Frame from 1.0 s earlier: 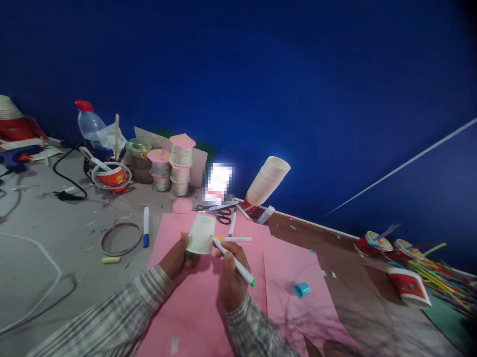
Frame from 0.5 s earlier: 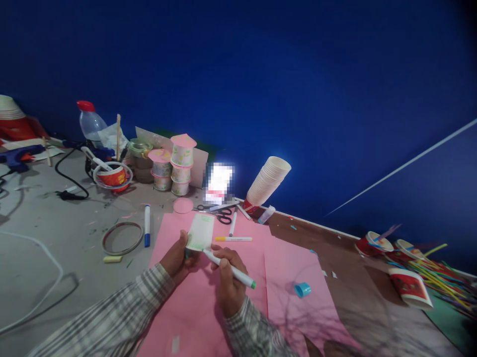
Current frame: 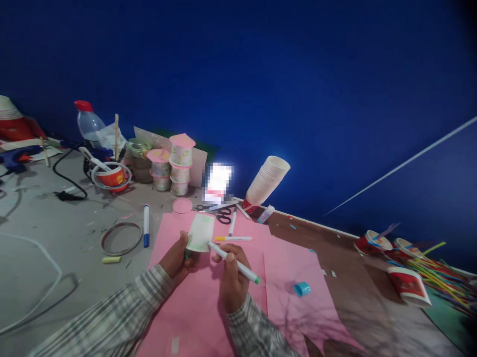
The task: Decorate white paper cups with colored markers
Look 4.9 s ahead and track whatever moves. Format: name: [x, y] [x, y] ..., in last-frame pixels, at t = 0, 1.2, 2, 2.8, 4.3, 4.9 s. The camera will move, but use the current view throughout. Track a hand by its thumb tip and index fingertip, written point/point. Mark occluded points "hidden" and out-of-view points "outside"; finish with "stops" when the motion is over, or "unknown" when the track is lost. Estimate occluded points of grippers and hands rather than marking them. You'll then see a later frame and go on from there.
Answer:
right hand: [231, 253]/[220, 249] [224, 258]/[214, 256] [226, 256]/[216, 254] [222, 255]/[213, 251] [229, 251]/[222, 244] [227, 252]/[219, 245]

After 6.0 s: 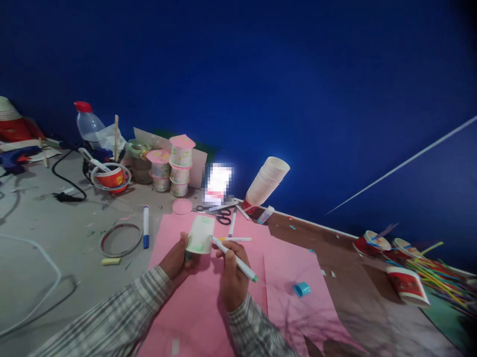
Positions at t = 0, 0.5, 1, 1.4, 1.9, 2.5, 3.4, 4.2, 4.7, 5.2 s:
white paper cup with green drawings: [200, 235] [200, 235] [200, 234] [200, 234] [199, 233] [199, 233] [199, 232] [216, 248] [216, 246] [207, 232]
white marker with green end: [235, 259] [234, 260] [232, 262] [235, 264] [233, 263] [233, 264] [242, 257] [239, 249] [239, 249] hidden
small green marker cap: [187, 256] [187, 256] [187, 255] [187, 254] [187, 253] [186, 254] [187, 255] [194, 260] [198, 264] hidden
left hand: [181, 231]/[208, 242] [181, 231]/[208, 243] [180, 230]/[204, 244] [180, 230]/[205, 243] [180, 229]/[202, 244] [179, 230]/[202, 242] [178, 229]/[203, 242] [199, 252]/[217, 243] [215, 270]/[217, 245] [204, 249]/[209, 244]
right hand: [231, 251]/[223, 245] [231, 252]/[222, 247] [229, 254]/[219, 249] [232, 255]/[221, 250] [230, 254]/[219, 251] [230, 256]/[219, 252] [238, 248]/[235, 234] [226, 245]/[234, 228] [224, 244]/[237, 227] unknown

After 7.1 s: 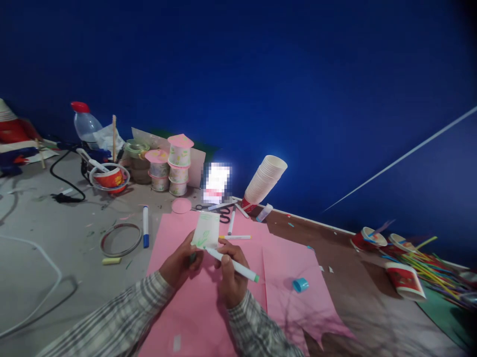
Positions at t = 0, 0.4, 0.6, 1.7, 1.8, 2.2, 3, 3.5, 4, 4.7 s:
white marker with green end: [233, 265] [231, 265] [229, 264] [232, 263] [235, 263] [233, 264] [234, 262] [235, 262] [237, 261] [240, 257]
right hand: [226, 255]/[218, 254] [224, 255]/[215, 254] [223, 254]/[214, 256] [225, 254]/[218, 251] [228, 254]/[220, 250] [226, 255]/[217, 252] [228, 253]/[220, 250] [228, 252]/[220, 251] [230, 251]/[222, 250] [235, 249]/[227, 249]

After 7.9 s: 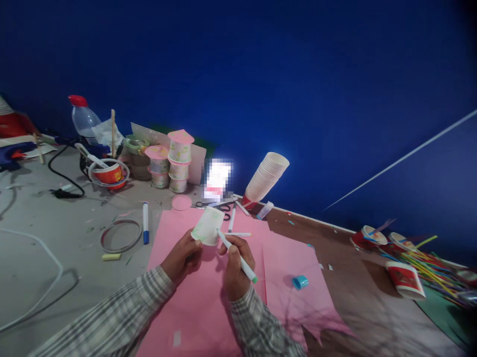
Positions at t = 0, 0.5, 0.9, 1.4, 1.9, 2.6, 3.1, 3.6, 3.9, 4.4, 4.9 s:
right hand: [233, 245]/[225, 238] [227, 250]/[218, 248] [234, 246]/[225, 239] [231, 246]/[224, 238] [231, 247]/[223, 239] [235, 246]/[226, 239] [233, 245]/[226, 238] [233, 246]/[225, 240] [234, 248]/[225, 241] [229, 250]/[221, 244] [229, 250]/[220, 244]

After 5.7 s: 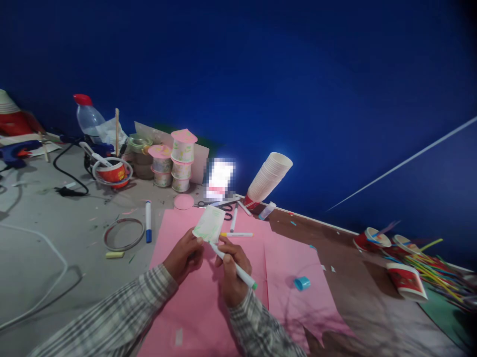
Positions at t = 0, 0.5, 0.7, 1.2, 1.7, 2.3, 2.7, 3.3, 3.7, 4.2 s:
white marker with green end: [233, 266] [232, 260] [232, 260] [231, 260] [232, 265] [235, 260] [234, 263] [234, 260] [230, 267] [247, 251]
right hand: [228, 252]/[218, 249] [227, 250]/[220, 242] [227, 250]/[220, 241] [226, 250]/[218, 243] [226, 252]/[217, 248] [230, 249]/[223, 242] [229, 251]/[220, 245] [230, 249]/[223, 241] [225, 254]/[217, 248] [245, 244]/[244, 228]

